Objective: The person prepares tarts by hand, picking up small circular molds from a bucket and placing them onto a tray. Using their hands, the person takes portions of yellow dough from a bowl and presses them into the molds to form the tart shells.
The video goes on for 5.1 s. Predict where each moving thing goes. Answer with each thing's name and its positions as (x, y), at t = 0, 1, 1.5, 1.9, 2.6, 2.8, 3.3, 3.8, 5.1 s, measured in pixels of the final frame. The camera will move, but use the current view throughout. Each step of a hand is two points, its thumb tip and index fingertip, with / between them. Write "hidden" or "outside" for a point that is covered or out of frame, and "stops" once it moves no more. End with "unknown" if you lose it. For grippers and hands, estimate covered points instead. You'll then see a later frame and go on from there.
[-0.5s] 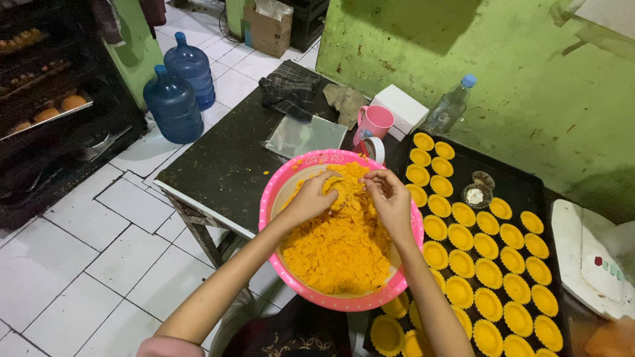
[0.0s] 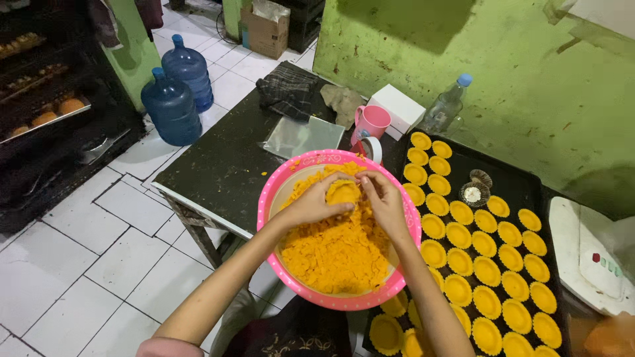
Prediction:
fluted tart mold lined with yellow dough: (342, 195) (346, 189) (346, 193) (347, 199) (343, 196) (342, 198) (340, 201) (340, 202) (346, 210)
left hand: (351, 209)/(354, 182) (346, 190)/(340, 183) (345, 202)/(345, 182) (344, 197)/(350, 175) (343, 197)/(342, 180) (335, 195)/(338, 185) (337, 197)/(339, 184) (333, 198)/(339, 187) (336, 202)/(348, 172)
right hand: (365, 182)/(357, 179) (351, 189)/(350, 192) (353, 192)/(352, 188) (347, 196)/(347, 193) (346, 196)/(354, 196) (341, 199)/(350, 191) (342, 196)/(349, 190) (342, 201)/(349, 190) (343, 205)/(352, 194)

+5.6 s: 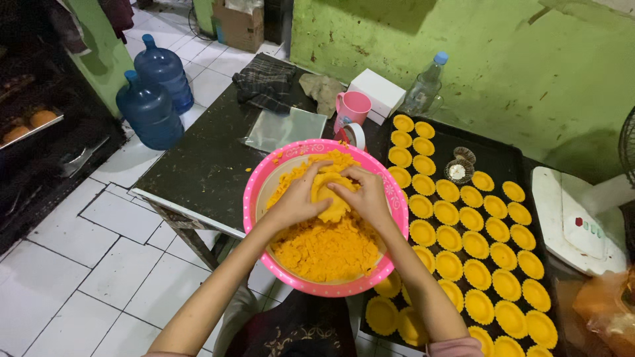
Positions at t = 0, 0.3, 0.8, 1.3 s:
fluted tart mold lined with yellow dough: (332, 196) (330, 198) (324, 215) (326, 208)
left hand: (333, 202)/(334, 162) (337, 201)/(334, 183) (333, 219)/(324, 219) (332, 210)/(333, 206)
right hand: (331, 192)/(338, 182) (324, 197)/(327, 166) (327, 214)/(322, 188) (341, 181)/(334, 179)

